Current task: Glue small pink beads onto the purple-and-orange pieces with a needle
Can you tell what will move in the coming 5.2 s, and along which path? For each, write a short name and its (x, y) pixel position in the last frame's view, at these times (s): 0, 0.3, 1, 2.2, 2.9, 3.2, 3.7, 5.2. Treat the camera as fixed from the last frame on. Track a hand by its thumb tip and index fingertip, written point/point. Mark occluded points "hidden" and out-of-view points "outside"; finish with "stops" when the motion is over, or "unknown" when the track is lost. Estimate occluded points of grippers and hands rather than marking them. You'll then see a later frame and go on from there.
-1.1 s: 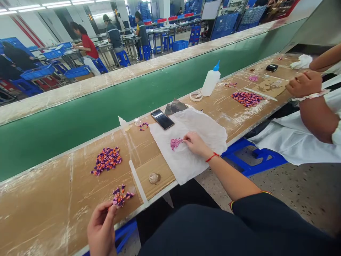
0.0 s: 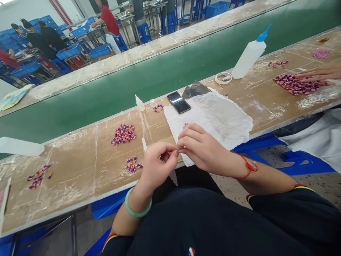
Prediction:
thin needle: (183, 140) (175, 148) (165, 152) (147, 166) (149, 167) (148, 168) hidden (184, 133)
purple-and-orange piece: (177, 152) (174, 155) (154, 159) (142, 170) (145, 169) (146, 169) (147, 168) hidden
left hand: (177, 152)/(177, 157) (173, 152)/(173, 158) (155, 158)/(155, 161) (141, 173)/(142, 172) (147, 173)/(146, 171) (147, 173)/(147, 171) (148, 171)/(147, 170) (131, 147)/(133, 146)
right hand: (181, 146)/(180, 154) (179, 149)/(181, 153) (168, 152)/(172, 155) (146, 167)/(153, 168) (152, 167)/(154, 171) (152, 168)/(154, 172) (154, 167)/(156, 171) (186, 133)/(188, 133)

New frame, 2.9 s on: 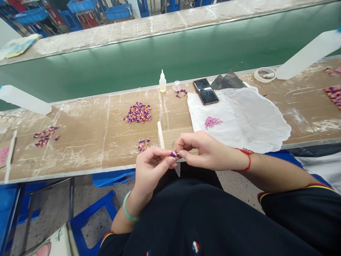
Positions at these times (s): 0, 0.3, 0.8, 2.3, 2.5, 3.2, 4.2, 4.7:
thin needle: (177, 153) (177, 153) hidden (212, 125) (223, 121) (207, 128) hidden hidden
purple-and-orange piece: hidden hidden hidden (147, 125) (147, 123) (162, 149) (174, 150) (194, 146)
left hand: (178, 158)/(172, 155) (178, 158)/(173, 156) (179, 157)/(172, 155) (145, 127)/(147, 127) (150, 126)/(148, 124) (164, 146)/(159, 146) (175, 146)/(174, 151) (195, 147)/(194, 152)
right hand: (181, 154)/(183, 158) (182, 154)/(184, 159) (182, 154)/(184, 159) (215, 125)/(215, 126) (227, 122)/(227, 123) (210, 130)/(208, 131) (209, 131)/(206, 135) (200, 144)/(197, 150)

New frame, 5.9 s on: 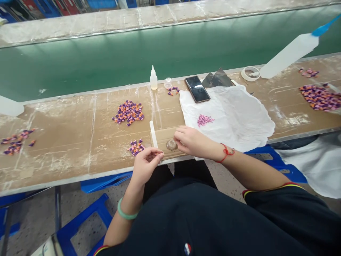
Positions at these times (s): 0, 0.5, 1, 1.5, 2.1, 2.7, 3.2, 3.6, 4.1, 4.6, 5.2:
thin needle: (174, 142) (170, 141) (168, 149) (174, 156) (177, 158) (193, 143) (203, 135) (209, 130) (223, 130) (206, 125) (196, 126)
purple-and-orange piece: (162, 154) (161, 156) (164, 155) (170, 158) (173, 160) (172, 157) (165, 151) hidden hidden hidden hidden
purple-and-orange piece: hidden hidden hidden hidden hidden hidden hidden hidden hidden (128, 132) (143, 155)
left hand: (166, 154)/(162, 156) (163, 158)/(161, 158) (168, 159)/(163, 157) (173, 163)/(168, 159) (176, 165)/(171, 162) (175, 161)/(169, 158) (168, 153)/(164, 150) (134, 140)/(133, 137) (128, 127)/(130, 124) (132, 133)/(128, 132) (145, 154)/(138, 153)
right hand: (177, 141)/(179, 145) (172, 142)/(175, 143) (167, 151)/(174, 151) (177, 155)/(179, 161) (181, 158)/(183, 164) (177, 156)/(179, 163) (198, 133)/(196, 128) (210, 130)/(209, 130) (225, 132)/(221, 132) (212, 127)/(208, 128) (200, 128)/(197, 129)

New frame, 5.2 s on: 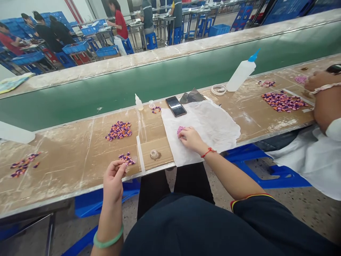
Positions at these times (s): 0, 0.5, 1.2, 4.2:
purple-and-orange piece: (126, 165) (131, 177) (163, 158) hidden
left hand: (126, 164)/(122, 164) (131, 168)/(131, 173) (165, 158)/(164, 163) (117, 252)/(118, 254)
right hand: (182, 138)/(179, 139) (180, 138)/(178, 140) (168, 154)/(166, 160) outside

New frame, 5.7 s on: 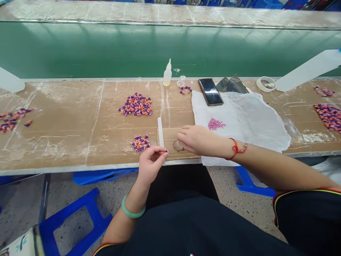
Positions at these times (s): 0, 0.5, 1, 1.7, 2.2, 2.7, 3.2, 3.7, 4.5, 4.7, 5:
thin needle: (177, 142) (177, 150) (187, 161) hidden hidden (213, 140) (220, 135) (239, 129) (215, 131) (210, 131) (214, 136)
purple-and-orange piece: (166, 151) (169, 155) (183, 162) (187, 164) (189, 162) (159, 143) hidden hidden hidden hidden hidden
purple-and-orange piece: hidden hidden hidden hidden hidden hidden hidden (143, 121) (172, 149) (174, 152) (180, 156)
left hand: (169, 153)/(166, 153) (172, 158)/(168, 156) (186, 167)/(180, 162) (190, 169)/(184, 165) (190, 165)/(188, 163) (159, 142)/(161, 144) (134, 116)/(136, 118) (147, 123)/(145, 122) (177, 147)/(167, 147) (178, 151)/(169, 150) (183, 152)/(176, 156)
right hand: (181, 143)/(184, 144) (179, 149)/(184, 151) (189, 162)/(192, 166) (197, 165)/(202, 173) (199, 162)/(197, 169) (217, 138)/(212, 140) (226, 134)/(219, 136) (244, 129)/(237, 130) (220, 133)/(216, 133) (214, 132)/(213, 134) (214, 132)/(212, 135)

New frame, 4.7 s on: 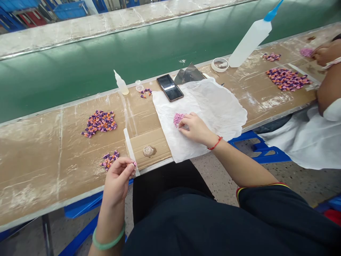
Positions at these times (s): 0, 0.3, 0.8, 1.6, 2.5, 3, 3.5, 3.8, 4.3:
thin needle: (177, 128) (177, 134) (175, 153) (173, 161) (169, 160) (166, 160) (167, 163) (165, 164) (161, 167)
purple-and-orange piece: (134, 165) (141, 168) (172, 159) (173, 169) (166, 163) (167, 163) (166, 169) (164, 170) (162, 171)
left hand: (135, 164)/(131, 164) (140, 164)/(140, 167) (172, 156)/(174, 158) (176, 163)/(173, 168) (168, 157)/(163, 163) (167, 159)/(162, 166) (169, 163)/(163, 168) (168, 162)/(161, 167) (157, 168)/(160, 176)
right hand: (182, 128)/(181, 130) (181, 128)/(180, 131) (179, 147)/(181, 154) (180, 157)/(173, 164) (169, 156)/(166, 164) (170, 159)/(171, 164) (171, 160)/(174, 167) (168, 164)/(167, 170) (163, 168)/(165, 169)

